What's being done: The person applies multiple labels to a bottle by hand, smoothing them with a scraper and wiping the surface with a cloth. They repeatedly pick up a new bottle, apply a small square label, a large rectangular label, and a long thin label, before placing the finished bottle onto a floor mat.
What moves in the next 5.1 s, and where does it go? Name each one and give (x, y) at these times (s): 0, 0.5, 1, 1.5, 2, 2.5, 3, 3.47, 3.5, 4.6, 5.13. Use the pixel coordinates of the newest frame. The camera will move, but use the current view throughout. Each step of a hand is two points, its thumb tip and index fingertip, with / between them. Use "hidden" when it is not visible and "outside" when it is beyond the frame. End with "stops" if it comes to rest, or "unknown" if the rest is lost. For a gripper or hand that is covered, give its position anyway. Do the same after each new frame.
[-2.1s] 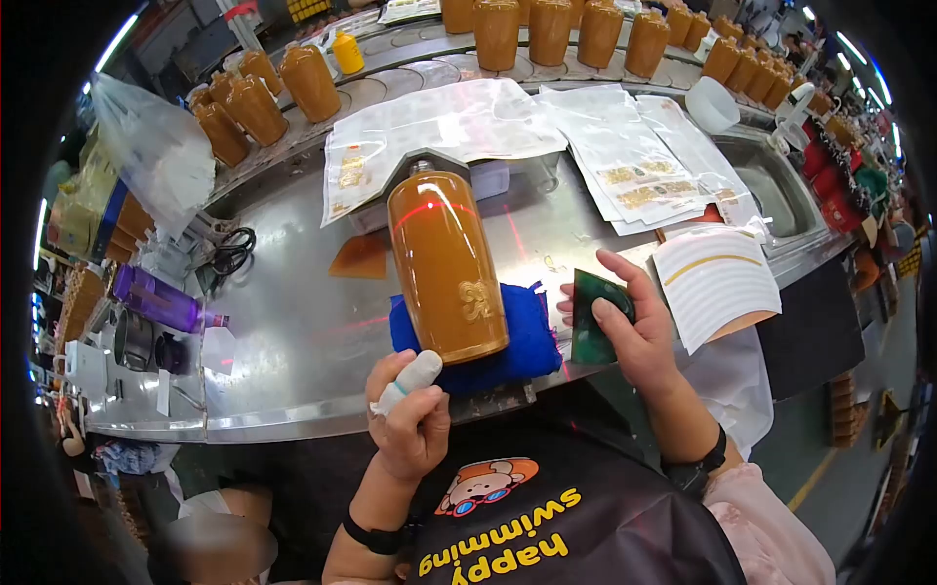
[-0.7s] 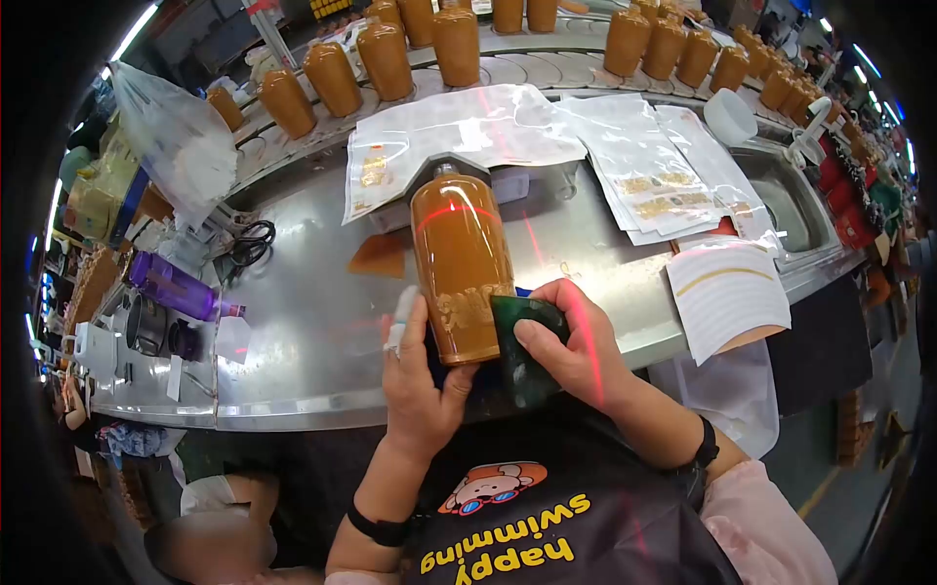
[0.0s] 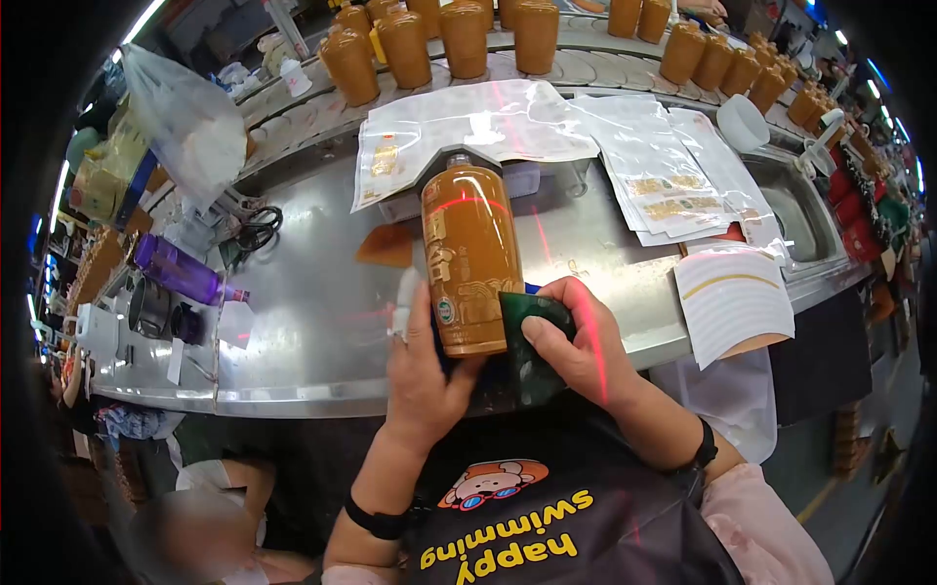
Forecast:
brown ceramic bottle with gold decals: (471, 260) (470, 255) (490, 252) (456, 268) (448, 272) (455, 271) (459, 270) (474, 265) stops
green scraper: (534, 345) (539, 345) (599, 310) (778, 208) hidden hidden hidden hidden hidden hidden hidden
small square gold label: hidden hidden (803, 246) (754, 225) (764, 222) (767, 202) (684, 141) (667, 137) (666, 133) (578, 173) (556, 183)
left hand: (487, 353)/(424, 284) (494, 344)/(442, 272) (508, 370)/(535, 357) (373, 345)/(373, 312) (370, 344)/(371, 316) (380, 344)/(380, 318) (390, 351)/(384, 327) (408, 350)/(397, 328) (408, 350)/(397, 328) (422, 398)/(372, 351) (413, 525)/(411, 520)
right hand: (526, 326)/(534, 309) (529, 325)/(535, 309) (595, 296)/(582, 268) (752, 219)/(768, 220) (758, 213)/(763, 216) (765, 192)/(770, 193) (680, 140)/(686, 137) (663, 130)/(669, 132) (663, 127)/(668, 129) (609, 145)/(621, 140) (590, 152)/(605, 150)

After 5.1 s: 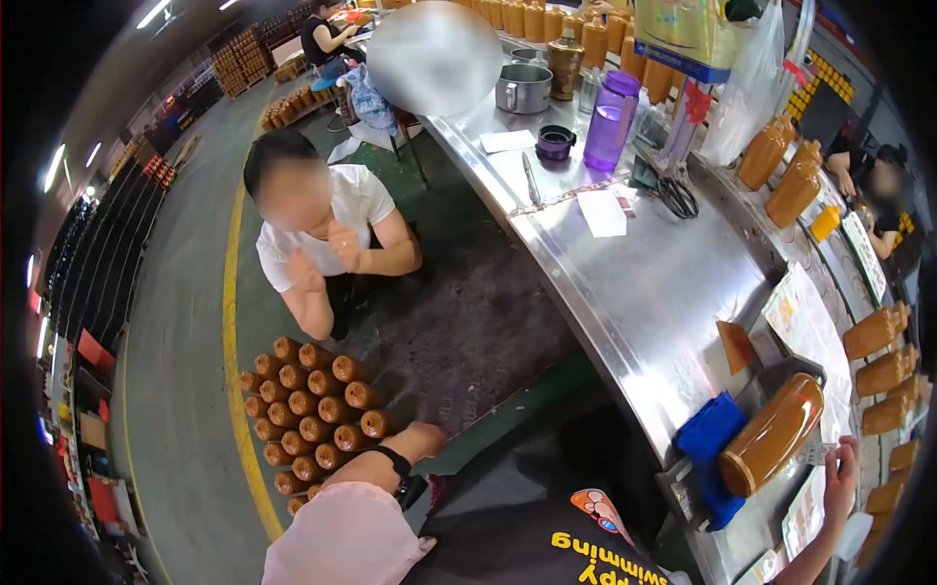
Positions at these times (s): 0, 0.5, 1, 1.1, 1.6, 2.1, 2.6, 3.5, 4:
green scraper: hidden hidden hidden hidden (844, 451) (846, 442) hidden hidden (815, 461)
small square gold label: (821, 453) (826, 455) (840, 441) (845, 443) (820, 432) (827, 424) (832, 376) (801, 437) (795, 431)
left hand: (440, 443)/(441, 437) (473, 373)/(477, 381) (456, 433)/(453, 431) (532, 397)/(525, 395) (808, 454)/(826, 421) (805, 435)/(815, 419) (728, 486)/(772, 396) (796, 437)/(799, 372) (799, 415)/(797, 375)
right hand: (833, 456)/(836, 464) (839, 459)/(840, 468) (851, 446)/(852, 453) (854, 450)/(855, 456) (829, 445)/(840, 443) (840, 422)/(842, 422) (837, 371)/(841, 369) (807, 428)/(817, 430) (785, 463)/(815, 438)

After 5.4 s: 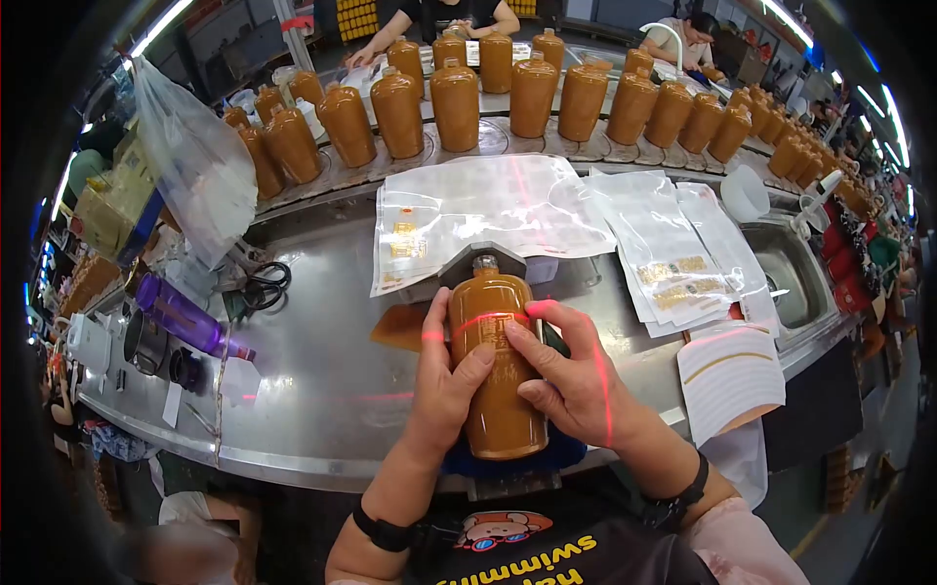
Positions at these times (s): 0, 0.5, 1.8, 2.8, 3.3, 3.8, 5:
green scraper: (553, 338) (552, 339) (577, 343) (577, 323) (580, 331) (573, 315) (583, 294)
small square gold label: (493, 341) (497, 341) (495, 335) (501, 338) (514, 335) (500, 337) (505, 336)
left hand: (485, 346)/(449, 291) (478, 323)/(463, 286) (496, 339)/(448, 290) (491, 322)/(475, 282) (497, 313)/(514, 307) (472, 322)/(468, 294) (483, 310)/(502, 294)
right hand: (519, 389)/(510, 328) (518, 388)/(507, 331) (562, 313)/(559, 298) (559, 301)/(550, 287) (563, 309)/(559, 291) (555, 299)/(549, 286) (585, 299)/(568, 259)

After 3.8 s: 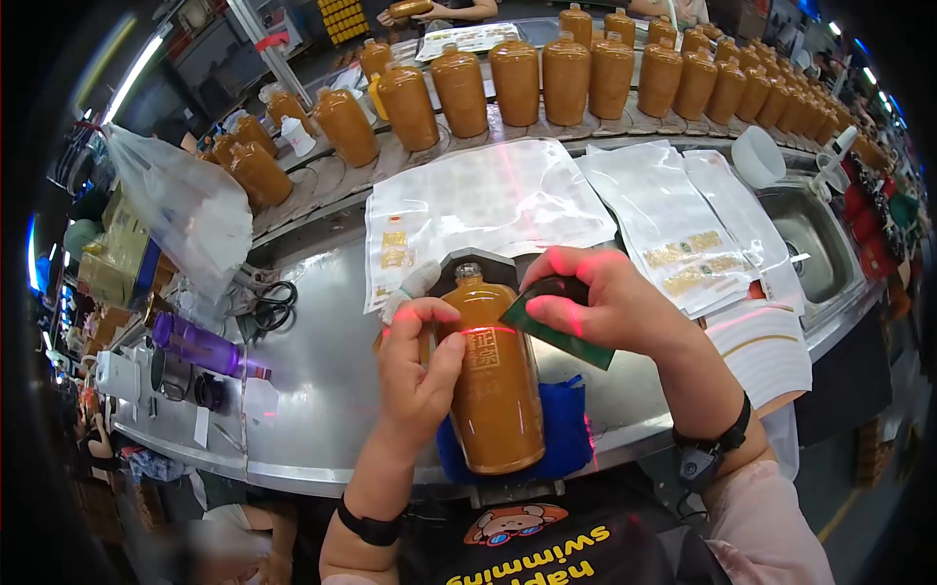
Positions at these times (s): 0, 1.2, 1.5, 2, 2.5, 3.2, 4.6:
green scraper: (556, 325) (564, 302) (569, 312) (557, 324) (550, 320) hidden hidden
small square gold label: (482, 352) (478, 356) (488, 357) (486, 354) (477, 354) (471, 364) (608, 185)
left hand: (451, 340)/(445, 310) (456, 329)/(475, 311) (464, 329)/(493, 319) (469, 323)/(485, 319) (450, 330)/(457, 314) (464, 352)/(462, 339) (517, 463)/(447, 386)
right hand: (534, 310)/(529, 294) (567, 308)/(544, 265) (568, 307)/(552, 272) (552, 308)/(539, 284) (527, 310)/(515, 289) (502, 352)/(493, 334) (620, 176)/(626, 173)

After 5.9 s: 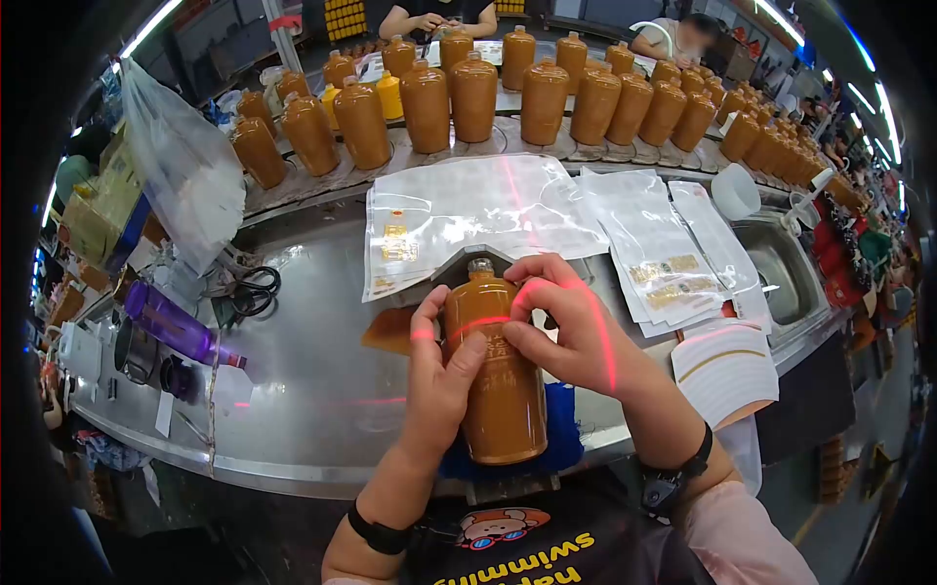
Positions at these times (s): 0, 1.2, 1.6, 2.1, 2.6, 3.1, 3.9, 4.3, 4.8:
brown ceramic bottle with gold decals: (495, 366) (495, 367) (493, 367) (496, 371) (493, 367) (494, 371) (484, 370) (490, 362) outside
green scraper: hidden hidden (548, 320) (494, 324) (497, 407) (499, 248) (477, 414) (503, 300) (493, 362)
small square gold label: (495, 352) (495, 348) (492, 347) (492, 347) (492, 347) (492, 347) (492, 347) (496, 332) outside
left hand: (478, 335)/(448, 291) (476, 324)/(457, 289) (450, 324)/(441, 288) (510, 464)/(478, 392) (503, 459)/(426, 384) (500, 469)/(465, 377) (427, 410)/(425, 361) (469, 256)/(498, 270) outside/(214, 557)
right hand: (510, 331)/(523, 319) (515, 382)/(503, 334) (541, 328)/(543, 282) (497, 320)/(496, 291) (526, 430)/(510, 422) (496, 251)/(506, 238) (505, 396)/(494, 389) (510, 331)/(509, 311) (499, 351)/(468, 314)

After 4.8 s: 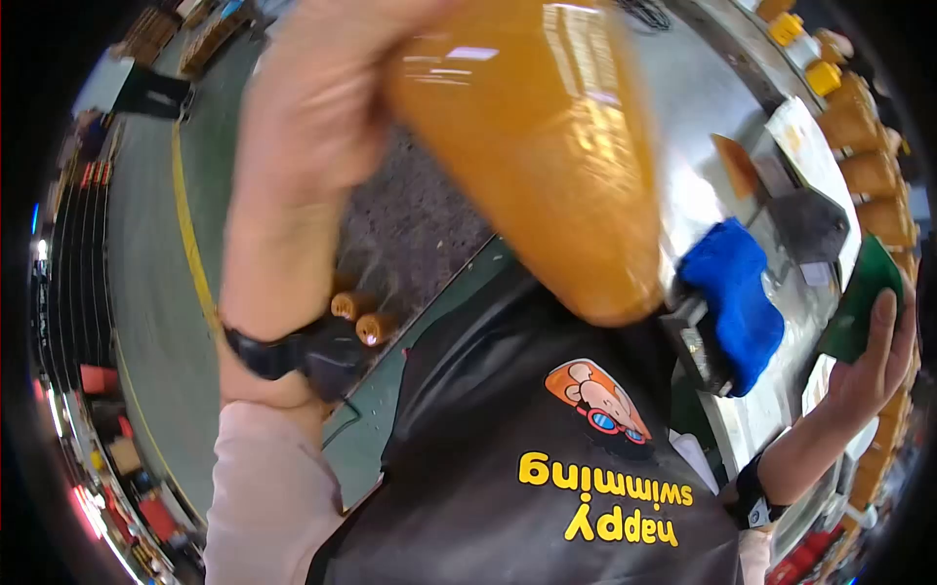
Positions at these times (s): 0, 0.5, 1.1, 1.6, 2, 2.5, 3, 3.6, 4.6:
brown ceramic bottle with gold decals: (542, 146) (285, 268) (249, 215) (264, 239) (261, 243) (261, 243) hidden hidden hidden
brown ceramic bottle: hidden hidden hidden hidden hidden hidden hidden (879, 191) (807, 316)
left hand: outside (271, 249)/(264, 247) (237, 211)/(231, 215) (252, 237)/(246, 245) (266, 223)/(247, 221) (462, 109)/(450, 65) (669, 175)/(672, 164) (670, 175)/(671, 156) (857, 287)/(842, 304)
right hand: (887, 305)/(886, 268) (572, 163)/(573, 116) (532, 123)/(517, 61) (539, 126)/(519, 62) (520, 135)/(516, 65) (536, 125)/(528, 68) (898, 273)/(899, 253) (882, 156)/(886, 149) (852, 320)/(849, 295)

